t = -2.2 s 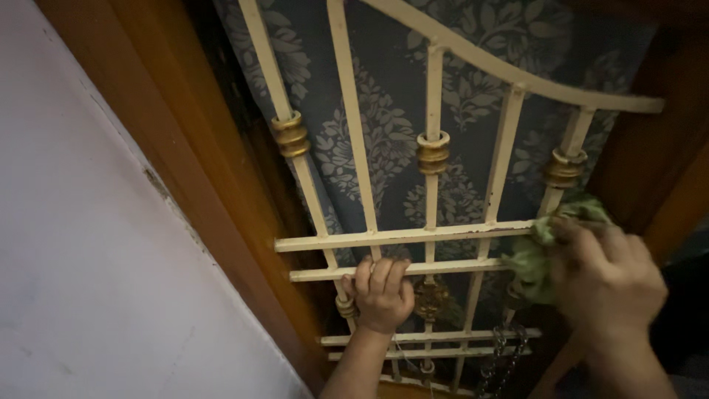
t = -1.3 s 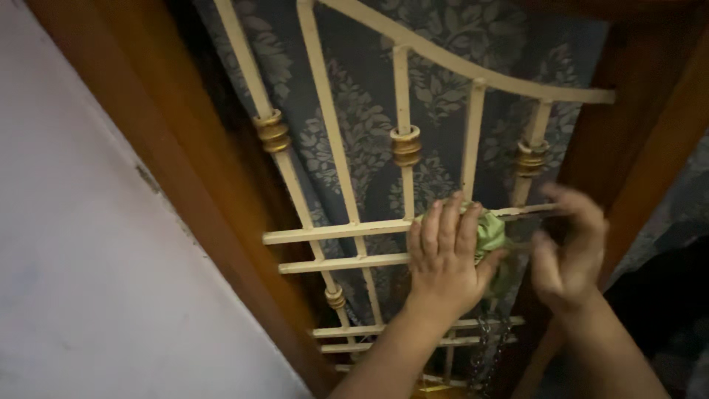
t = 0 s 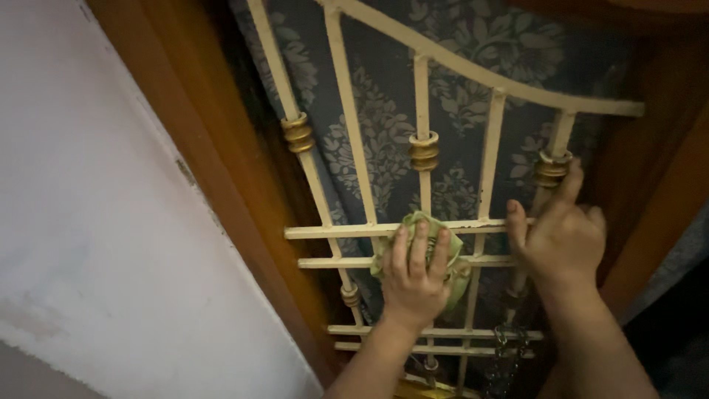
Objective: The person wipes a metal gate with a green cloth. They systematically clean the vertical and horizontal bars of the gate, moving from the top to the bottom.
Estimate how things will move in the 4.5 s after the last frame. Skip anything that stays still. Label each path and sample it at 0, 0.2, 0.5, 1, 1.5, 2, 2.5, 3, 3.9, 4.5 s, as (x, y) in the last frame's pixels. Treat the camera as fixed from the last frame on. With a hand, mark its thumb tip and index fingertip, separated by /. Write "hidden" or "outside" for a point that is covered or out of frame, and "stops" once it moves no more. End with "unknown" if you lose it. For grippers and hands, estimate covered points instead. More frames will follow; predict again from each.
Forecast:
green cloth: (421, 253) (420, 251) (416, 243) (399, 247) (320, 248) (413, 239) (329, 246) (406, 243) (365, 242) (298, 236)
left hand: (470, 261)/(444, 229) (432, 238)/(430, 221) (476, 267)/(438, 221) (412, 232)/(415, 220) (329, 236)/(323, 225) (468, 230)/(468, 219) (326, 236)/(326, 222) (448, 241)/(449, 210) (401, 243)/(398, 223) (304, 226)/(291, 211)
right hand: (514, 201)/(579, 160) (515, 202)/(582, 160) (515, 202)/(578, 160) (521, 203)/(583, 158) (529, 201)/(590, 159) (520, 199)/(584, 158) (533, 199)/(596, 162) (522, 199)/(585, 160) (534, 202)/(595, 159) (543, 202)/(605, 164)

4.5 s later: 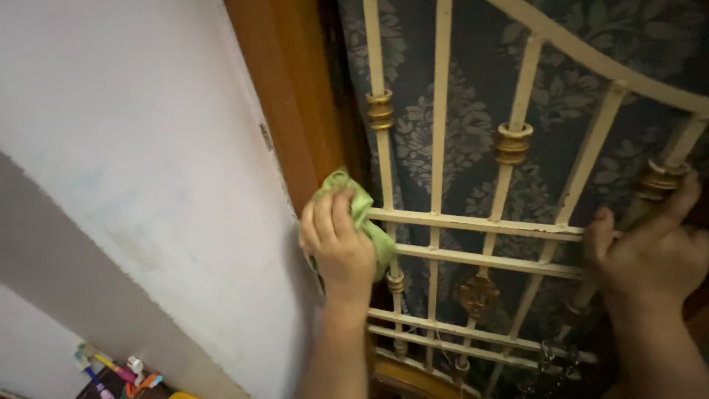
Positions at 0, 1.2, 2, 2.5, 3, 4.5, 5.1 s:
green cloth: (352, 222) (374, 258) (374, 258) (415, 272) (420, 270) (520, 296) (562, 310)
left hand: (359, 212)/(350, 196) (393, 254)/(396, 235) (389, 255)/(393, 236) (445, 265)/(452, 248) (444, 268)/(453, 253) (528, 292)/(524, 283) (545, 313)/(559, 295)
right hand: (613, 219)/(697, 186) (614, 218)/(707, 182) (613, 221)/(697, 193) (606, 227)/(686, 189) (590, 239)/(660, 205) (531, 290)/(553, 263) (532, 340)/(571, 306)

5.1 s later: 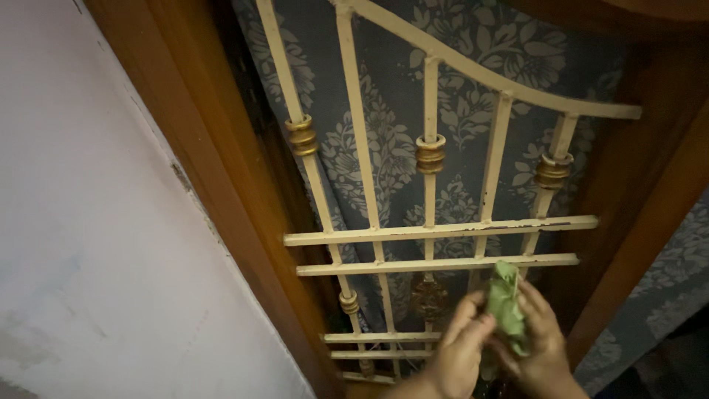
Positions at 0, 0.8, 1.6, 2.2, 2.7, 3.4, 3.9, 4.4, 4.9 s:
green cloth: (506, 308) (487, 254) (540, 267) (533, 261) (536, 275) (407, 294) (305, 291) (486, 292) (486, 291)
left hand: (489, 316)/(500, 294) (429, 232)/(418, 219) (431, 236)/(419, 224) (429, 239)/(418, 227) (428, 240)/(417, 226) (364, 308)/(353, 299) (365, 298)/(361, 280) (363, 302)/(349, 291) (365, 313)/(348, 298)
right hand: (486, 341)/(515, 302) (487, 267)/(486, 242) (541, 281)/(541, 258) (540, 259)/(539, 245) (543, 304)/(540, 265) (404, 307)/(407, 288) (313, 304)/(304, 289) (488, 301)/(500, 280) (498, 290)/(499, 278)

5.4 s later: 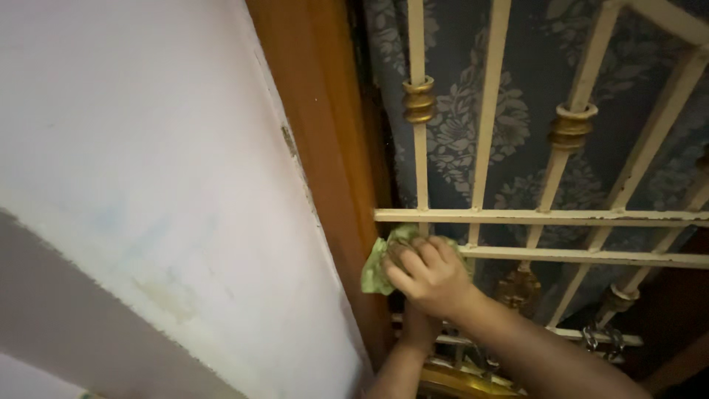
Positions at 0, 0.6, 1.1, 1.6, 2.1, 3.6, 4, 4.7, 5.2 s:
green cloth: (393, 260) (544, 273) (642, 279) (404, 265) (484, 266) (444, 267) (623, 280) (644, 273) (573, 303)
left hand: (444, 292)/(442, 270) (426, 287)/(413, 271) (429, 288)/(413, 270) (437, 290)/(430, 270) (426, 291)/(413, 269) (418, 289)/(411, 268) stops
right hand: (396, 271)/(391, 255) (554, 276)/(560, 264) (647, 287)/(657, 258) (405, 274)/(401, 254) (488, 272)/(488, 254) (450, 269)/(451, 256) (611, 292)/(644, 262) (631, 276)/(655, 257) (558, 312)/(588, 283)

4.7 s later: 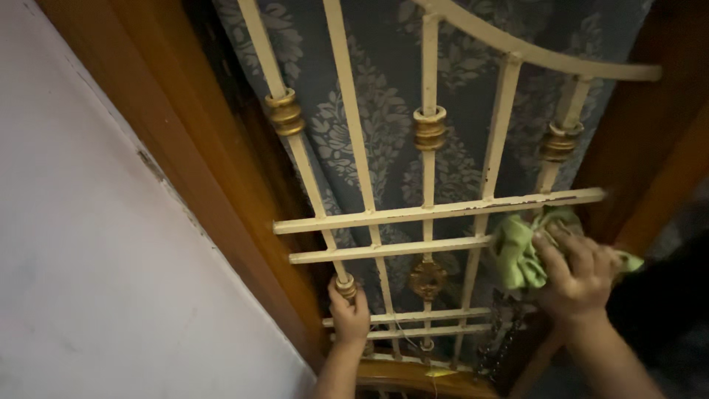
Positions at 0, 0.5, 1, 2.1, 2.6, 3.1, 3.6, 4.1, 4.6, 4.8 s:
green cloth: (535, 250) (482, 287) (458, 282) (458, 264) (466, 261) (464, 283) (466, 265) (434, 258) (428, 290) (427, 263)
left hand: (357, 287)/(342, 273) (358, 289)/(342, 275) (354, 288)/(337, 273) (356, 269)/(337, 254) (367, 266)/(343, 252) (367, 270)/(343, 256) stops
right hand: (526, 255)/(540, 236) (473, 297)/(491, 267) (462, 286)/(477, 253) (464, 252)/(472, 233) (479, 252)/(487, 229) (475, 280)/(486, 262) (472, 262)/(490, 238) (438, 265)/(448, 241) (425, 290)/(426, 281) (421, 277)/(430, 250)

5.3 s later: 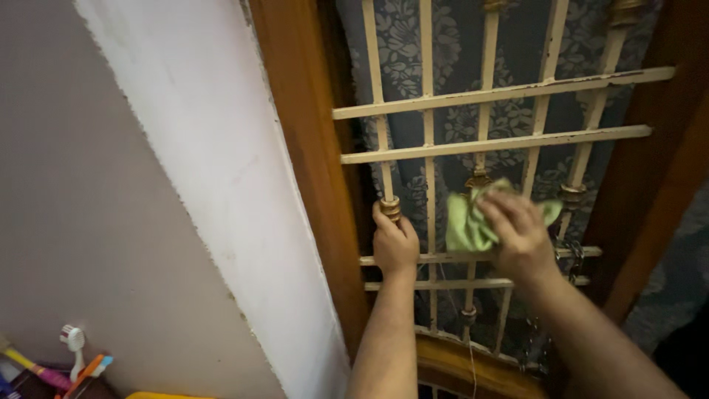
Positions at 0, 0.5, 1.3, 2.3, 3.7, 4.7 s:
green cloth: (482, 217) (480, 238) (485, 208) (474, 223) (470, 215) (484, 205)
right hand: (472, 224)/(483, 203) (476, 264)/(471, 232) (468, 224)/(480, 199) (482, 235)/(477, 216) (469, 248)/(475, 214) (475, 218)/(463, 195)

